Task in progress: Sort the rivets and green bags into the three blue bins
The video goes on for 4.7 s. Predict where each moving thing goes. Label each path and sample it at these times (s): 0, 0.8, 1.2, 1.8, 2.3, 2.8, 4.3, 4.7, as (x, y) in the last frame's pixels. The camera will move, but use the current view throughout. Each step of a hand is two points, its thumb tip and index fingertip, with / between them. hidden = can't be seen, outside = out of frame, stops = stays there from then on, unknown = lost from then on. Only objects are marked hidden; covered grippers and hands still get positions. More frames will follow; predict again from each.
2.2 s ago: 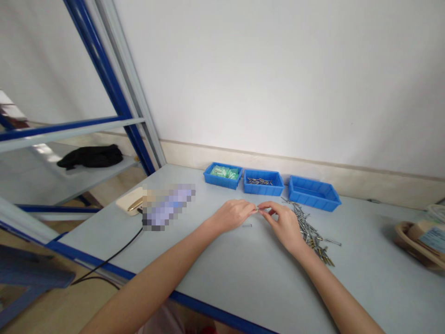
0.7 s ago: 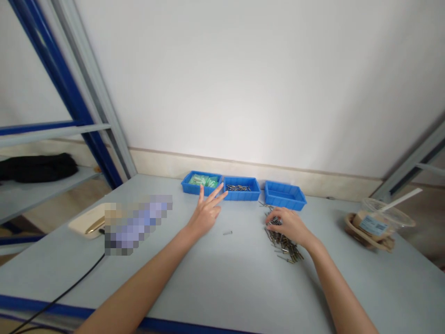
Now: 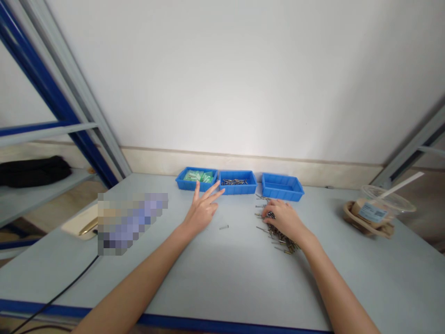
metal rivet: hidden hidden hidden hidden hidden (241, 198) (233, 208) hidden
left hand: (214, 205)/(214, 216) (215, 205)/(214, 217) (212, 206)/(213, 220) (208, 209)/(211, 219) (213, 216)/(215, 222) (221, 209)/(231, 196) (226, 209)/(224, 204) (219, 202)/(216, 195)
right hand: (265, 217)/(263, 217) (254, 219)/(249, 216) (256, 216)/(247, 218) (256, 211)/(245, 209) (261, 209)/(250, 205) (246, 199)/(238, 196) (235, 207)/(239, 218) (236, 173)/(229, 181)

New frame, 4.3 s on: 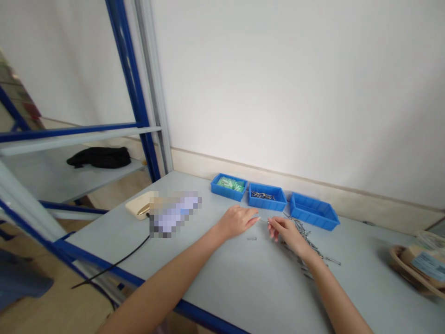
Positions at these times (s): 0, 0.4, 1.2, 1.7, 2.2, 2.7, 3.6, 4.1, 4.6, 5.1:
left hand: (258, 219)/(255, 214) (252, 211)/(249, 204) (157, 245)/(158, 232) (162, 236)/(164, 229) (175, 206)/(172, 198) (191, 212)/(182, 196) (187, 209)/(176, 202) (264, 232)/(263, 234) (266, 232)/(262, 229) (263, 233)/(262, 233)
right hand: (267, 219)/(269, 231) (272, 187)/(261, 192) (284, 240)/(280, 241) (286, 239)/(280, 238) (286, 239)/(279, 236) (291, 239)/(282, 230) (285, 238)/(284, 239) (276, 235)/(271, 237) (274, 234)/(269, 237) (273, 232)/(268, 231)

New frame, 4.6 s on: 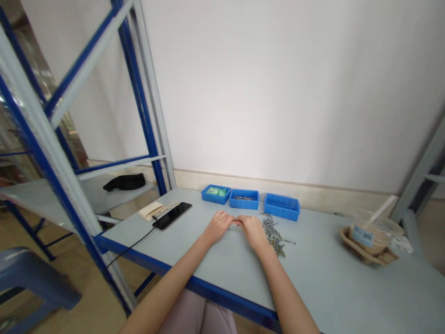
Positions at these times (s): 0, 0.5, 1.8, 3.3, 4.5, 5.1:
metal rivet: (234, 221) (235, 223) (249, 198) hidden hidden hidden
metal rivet: hidden hidden hidden (256, 215) (248, 209) hidden
left hand: (234, 222)/(233, 222) (232, 224)/(233, 225) (227, 220)/(224, 218) (250, 214)/(250, 213) (243, 204)/(242, 215) (232, 196)/(232, 195)
right hand: (236, 222)/(236, 226) (238, 222)/(236, 223) (249, 198)/(249, 196) (262, 215)/(259, 217) (251, 213)/(249, 215) (270, 207)/(267, 207)

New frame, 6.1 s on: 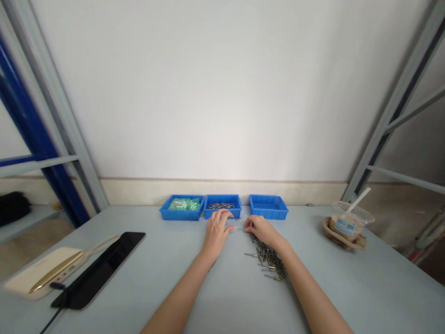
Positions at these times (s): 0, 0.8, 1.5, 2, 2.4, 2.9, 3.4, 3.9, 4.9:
metal rivet: (241, 230) (238, 224) (233, 217) hidden hidden hidden hidden hidden hidden
left hand: (233, 224)/(233, 219) (234, 227)/(235, 229) (224, 214)/(223, 231) (220, 213)/(220, 210) (219, 217)/(220, 211) (224, 219)/(221, 204) (240, 234)/(238, 233) (237, 227)/(236, 228) (234, 227)/(235, 218)
right hand: (247, 230)/(244, 230) (241, 223)/(240, 227) (234, 218)/(234, 223) (245, 216)/(243, 216) (243, 224)/(240, 225) (246, 230)/(241, 233) (243, 226)/(241, 227) (241, 227)/(237, 226) (245, 207)/(244, 209)

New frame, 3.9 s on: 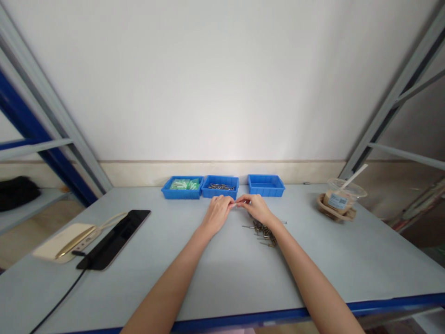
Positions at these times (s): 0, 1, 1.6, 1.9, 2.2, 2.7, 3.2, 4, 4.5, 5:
blue bin, nearly empty: (266, 186) (258, 186) stops
metal rivet: hidden hidden hidden (245, 209) (238, 205) (238, 205) (236, 204) hidden hidden hidden
right hand: (238, 203)/(235, 203) (242, 186)/(242, 188) (255, 209)/(253, 206) (250, 208)/(248, 209) (241, 204)/(240, 205) (242, 204)/(240, 206) (238, 205)/(234, 207) (256, 209)/(258, 206) (253, 213)/(253, 211) (257, 226)/(257, 223)

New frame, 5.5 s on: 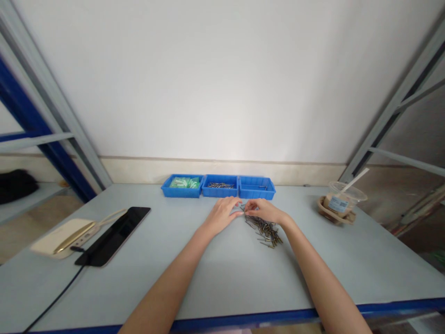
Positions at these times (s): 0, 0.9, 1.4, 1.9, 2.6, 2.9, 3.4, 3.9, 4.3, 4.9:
right hand: (248, 213)/(245, 213) (242, 210)/(241, 207) (242, 205)/(242, 207) (230, 183)/(232, 183) (255, 219)/(253, 220) (249, 215)/(247, 216) (246, 212)/(245, 215) (245, 209)/(244, 210) (236, 182)/(238, 184) (262, 233)/(264, 230)

